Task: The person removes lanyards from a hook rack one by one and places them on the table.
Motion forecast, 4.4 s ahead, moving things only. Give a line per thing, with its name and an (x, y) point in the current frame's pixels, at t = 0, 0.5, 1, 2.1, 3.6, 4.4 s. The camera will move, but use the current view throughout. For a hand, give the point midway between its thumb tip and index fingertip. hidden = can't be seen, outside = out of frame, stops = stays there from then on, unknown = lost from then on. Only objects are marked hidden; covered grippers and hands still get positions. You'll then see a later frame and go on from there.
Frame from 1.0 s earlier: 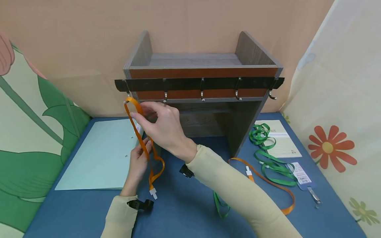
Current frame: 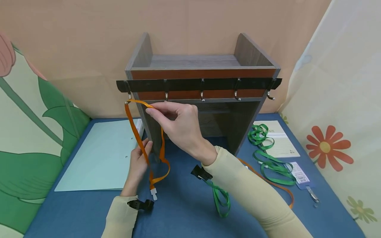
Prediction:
orange lanyard with white clip: (148, 149) (160, 144) (177, 132) (180, 155) (179, 189) (181, 189)
right hand: (147, 111) (149, 96) (163, 77) (180, 124) (178, 186) (179, 199)

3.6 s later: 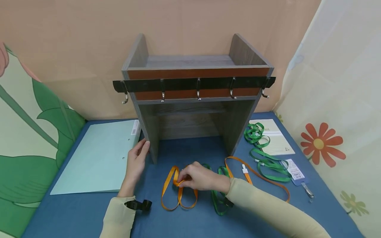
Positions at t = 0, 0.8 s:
right hand: (176, 186) (177, 198)

